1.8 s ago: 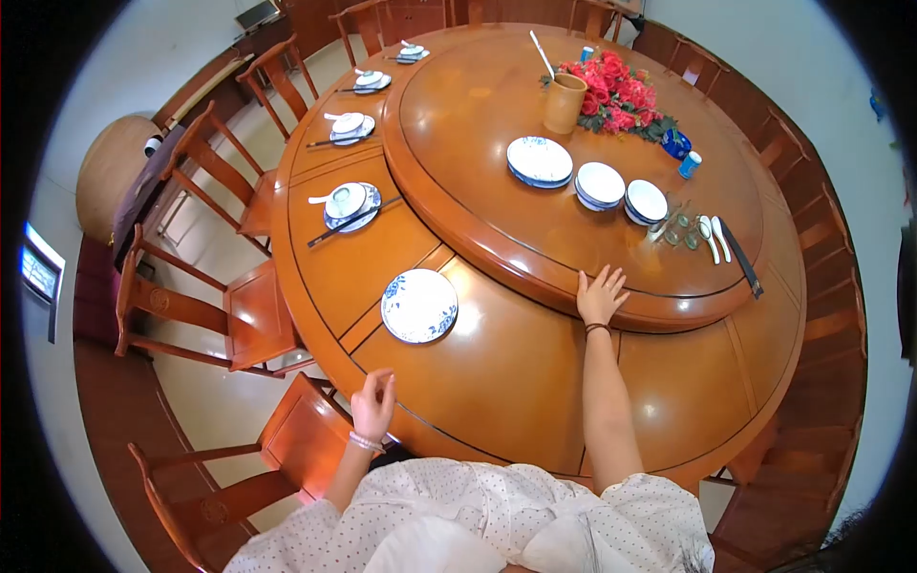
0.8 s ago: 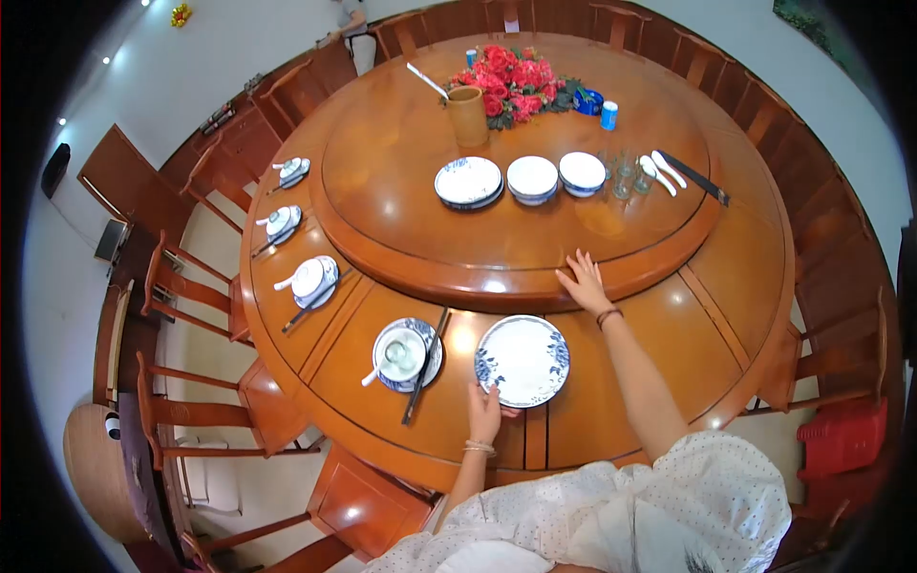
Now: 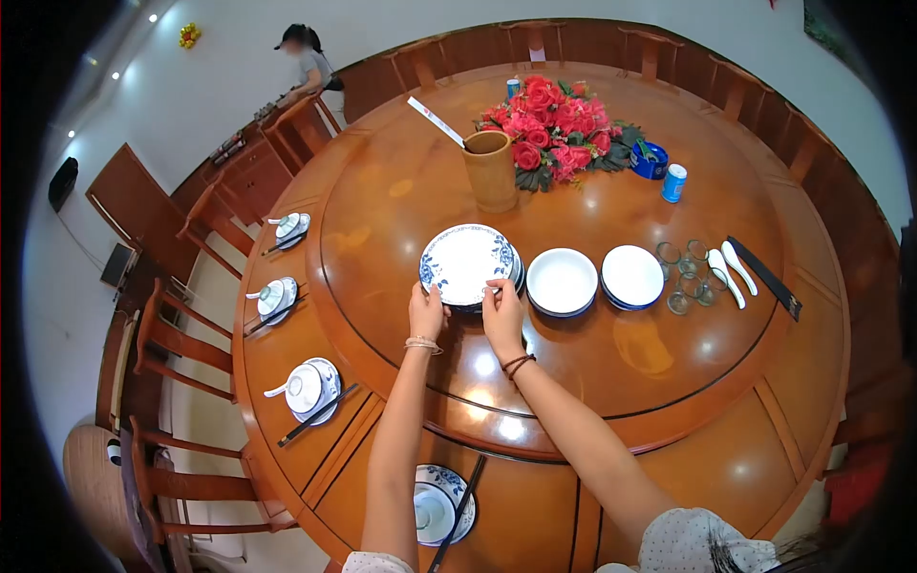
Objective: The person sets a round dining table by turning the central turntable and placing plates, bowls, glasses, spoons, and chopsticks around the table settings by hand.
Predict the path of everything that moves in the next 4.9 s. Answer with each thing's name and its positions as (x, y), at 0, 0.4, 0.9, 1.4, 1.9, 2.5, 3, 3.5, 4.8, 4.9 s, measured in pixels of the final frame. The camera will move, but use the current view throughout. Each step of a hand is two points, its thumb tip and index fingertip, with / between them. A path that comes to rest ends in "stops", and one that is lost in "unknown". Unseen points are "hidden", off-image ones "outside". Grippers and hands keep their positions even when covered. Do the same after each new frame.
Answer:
round wooden turntable: (545, 244) (545, 244) (531, 246) (537, 261) (546, 235) (546, 235) (546, 235) (565, 233) (652, 245) (648, 247)
blue-and-white plate: (467, 264) (466, 264) (441, 247) stops
white ceramic spoon: (394, 520) (394, 520) (394, 520) (394, 520) (394, 520) (411, 518) (385, 511) (337, 544) (642, 440) (663, 400)
pair of black chopsticks: (458, 513) (458, 513) (458, 513) (458, 513) (458, 513) (486, 509) (579, 506) (625, 395) (755, 341) (743, 335)
left hand: (435, 284)/(436, 284) (435, 275)/(437, 273) (425, 352)/(410, 334) outside outside (392, 538)/(373, 514) (353, 550)/(356, 549) outside (662, 492)/(644, 492) (681, 447)/(660, 445)
right hand: (487, 290)/(492, 285) (483, 286)/(485, 288) (484, 429)/(484, 403) (468, 462)/(471, 417) (486, 552)/(494, 531) (448, 552)/(481, 539) outside/(554, 568) (638, 461)/(657, 434) (772, 382)/(771, 374) (761, 372)/(762, 365)

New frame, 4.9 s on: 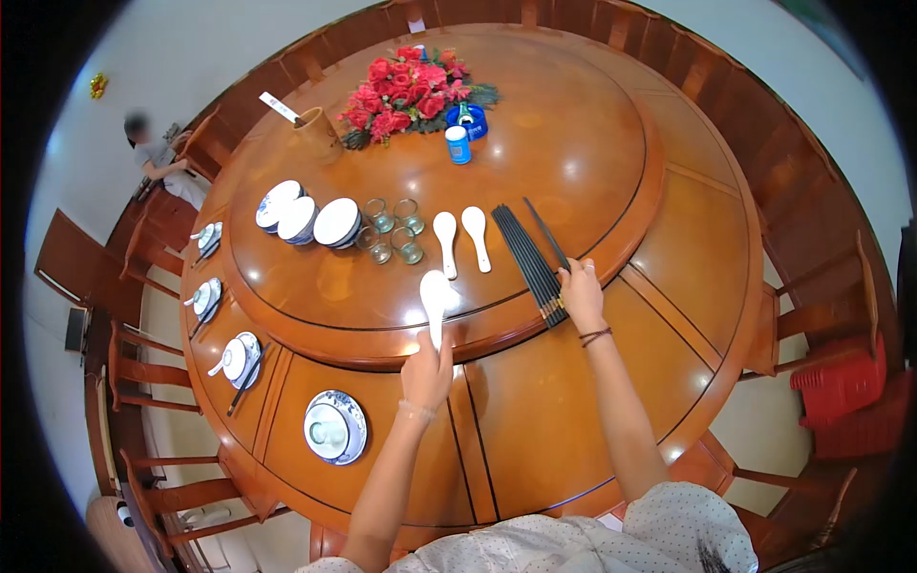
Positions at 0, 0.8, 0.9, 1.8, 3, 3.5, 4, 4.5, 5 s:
round wooden turntable: (437, 183) (450, 184) (450, 184) (427, 193) (365, 197) stops
white bowl with blue pattern: (327, 431) (327, 431) (327, 431) (327, 431) (327, 437) (326, 435) (322, 437) (302, 434) (259, 393)
small greenish glass: (322, 433) (322, 433) (322, 433) (322, 433) (308, 437) (341, 356) (366, 293) (384, 284) (384, 284)
white ceramic spoon: (434, 302) (458, 228) (458, 228) (430, 236) stops
pair of black chopsticks: (549, 238) (513, 272) stops
left hand: (447, 338)/(432, 339) (468, 252)/(451, 258) (469, 253)/(453, 259) (450, 400)/(423, 376) (305, 443)/(314, 434) (317, 443)/(323, 436) (317, 444)/(325, 438) (305, 445)/(311, 438) (269, 401)/(278, 399)
right hand: (564, 268)/(571, 262) (522, 287)/(531, 272) (518, 291)/(530, 274) (510, 303)/(528, 281) (313, 442)/(307, 431) (331, 362)/(359, 342) (364, 299)/(392, 285) (349, 347)/(367, 332) (368, 351)/(382, 335)

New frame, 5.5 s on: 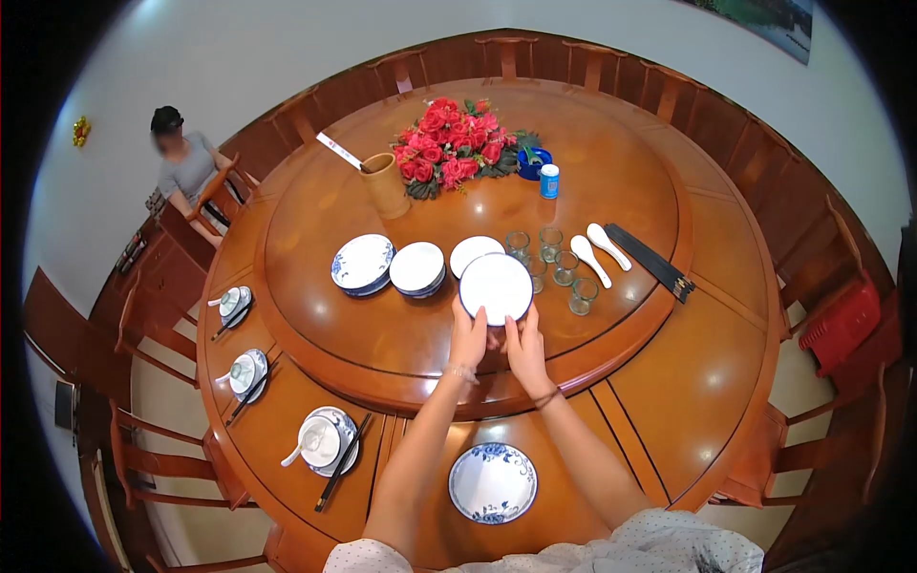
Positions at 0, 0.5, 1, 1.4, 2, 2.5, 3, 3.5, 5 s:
round wooden turntable: (470, 236) (470, 236) (470, 236) (447, 246) (441, 255) (424, 249) (424, 249) (424, 249) (380, 303)
blue-and-white plate: (493, 483) (493, 483) (493, 483) (493, 483) (472, 495) (447, 444) (406, 286) (414, 277) (366, 255)
white bowl with blue pattern: (496, 289) (490, 249) (509, 246) stops
left hand: (482, 306)/(469, 291) (487, 260)/(473, 254) (498, 337)/(473, 316) (440, 512)/(418, 502) (452, 514)/(444, 508) (427, 474)/(418, 464) (380, 308)/(379, 303) (388, 294)/(383, 293) (323, 569)/(325, 565)
right hand: (509, 319)/(528, 294) (507, 262)/(525, 246) (508, 312)/(529, 291) (491, 411)/(501, 379) (516, 410)/(527, 379) (484, 467)/(494, 442) (430, 301)/(443, 290) (431, 288)/(449, 279) (446, 422)/(450, 382)

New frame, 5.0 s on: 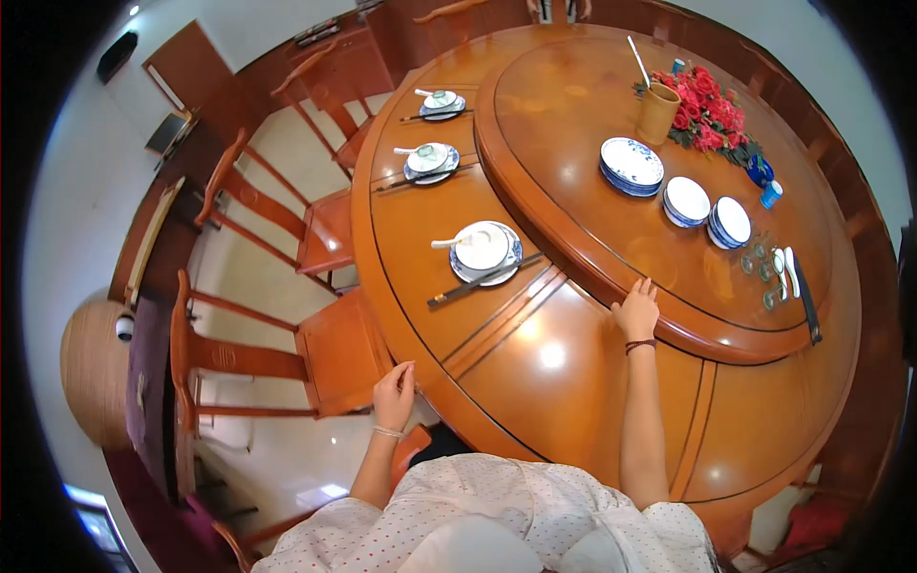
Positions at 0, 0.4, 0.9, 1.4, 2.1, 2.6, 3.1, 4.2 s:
round wooden turntable: (645, 179) (615, 148) (676, 186) (676, 186) (676, 186) (727, 205) (727, 209) (742, 223)
white ceramic spoon: (450, 244) (450, 244) (454, 232) (482, 254) (700, 294) (680, 279) (689, 255) (736, 241)
pair of black chopsticks: (486, 279) (486, 279) (487, 284) (525, 292) (762, 396) (801, 312) (766, 323) (743, 314)
left hand: (412, 369)/(414, 367) (427, 245)/(425, 233) (455, 241)/(453, 222) (469, 262)/(469, 266) (693, 306)/(686, 303) (670, 291)/(666, 287) (686, 274)/(679, 278) (734, 258)/(723, 247)
right hand: (619, 306)/(644, 278) (565, 290)/(597, 263) (458, 282)/(489, 291) (499, 316)/(501, 318) (746, 432)/(751, 431) (799, 339)/(801, 338) (770, 325)/(777, 323) (743, 328)/(754, 318)

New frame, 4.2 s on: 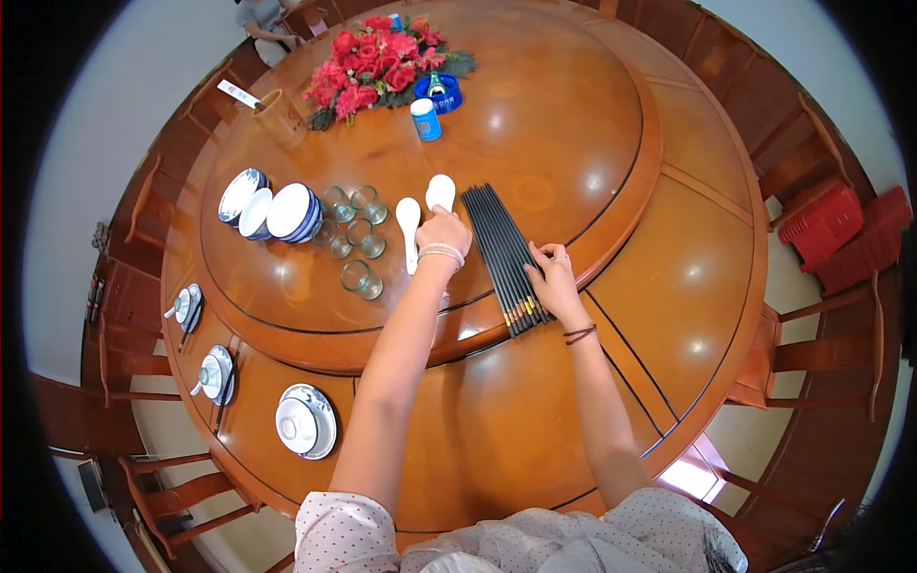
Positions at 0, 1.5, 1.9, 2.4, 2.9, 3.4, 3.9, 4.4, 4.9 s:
round wooden turntable: (427, 175) (401, 185) (390, 191) (339, 210) (327, 216) stops
white bowl with blue pattern: (297, 425) (297, 425) (297, 425) (297, 425) (298, 425) (309, 422) (294, 425) (264, 377) (294, 225)
small clear glass: (289, 427) (289, 427) (289, 427) (289, 427) (288, 429) (304, 409) (377, 294) (462, 240) (462, 240)
white ceramic spoon: (440, 198) (431, 222) stops
pair of black chopsticks: (519, 251) (504, 231) stops
left hand: (455, 215)/(435, 217) (459, 267)/(412, 249) (409, 511)/(405, 502) (282, 491)/(278, 480) (277, 436)/(278, 422) (291, 432)/(295, 419) (278, 435)/(283, 424) (255, 391)/(259, 380) (285, 242)/(293, 239)
right hand: (528, 268)/(532, 244) (470, 290)/(490, 254) (434, 381)/(428, 348) (447, 383)/(421, 355) (266, 444)/(253, 426) (263, 434)/(273, 417) (319, 310)/(347, 297) (306, 345)/(314, 331) (317, 349)/(315, 333)

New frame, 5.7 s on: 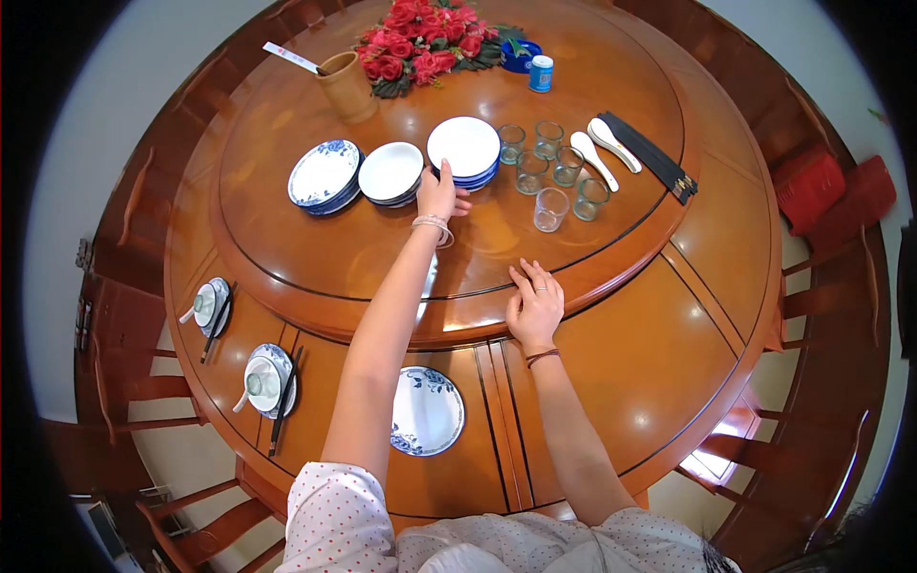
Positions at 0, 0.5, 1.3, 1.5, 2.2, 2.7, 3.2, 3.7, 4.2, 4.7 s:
round wooden turntable: (456, 160) (456, 160) (456, 160) (456, 160) (456, 160) (456, 160) (389, 188) (384, 211) (350, 198) (305, 195)
blue-and-white plate: (424, 411) (424, 411) (424, 411) (419, 406) (396, 232) (421, 184) (422, 162) stops
white bowl with blue pattern: (464, 146) (478, 143) (539, 137) stops
left hand: (447, 159)/(442, 168) (462, 155)/(465, 168) (401, 454)/(394, 451) (410, 443)/(401, 438) (362, 270)/(348, 252) (384, 199)/(375, 188) (371, 257)/(348, 253) (283, 562)/(300, 558) (230, 462)/(241, 462) (240, 392)/(236, 376)

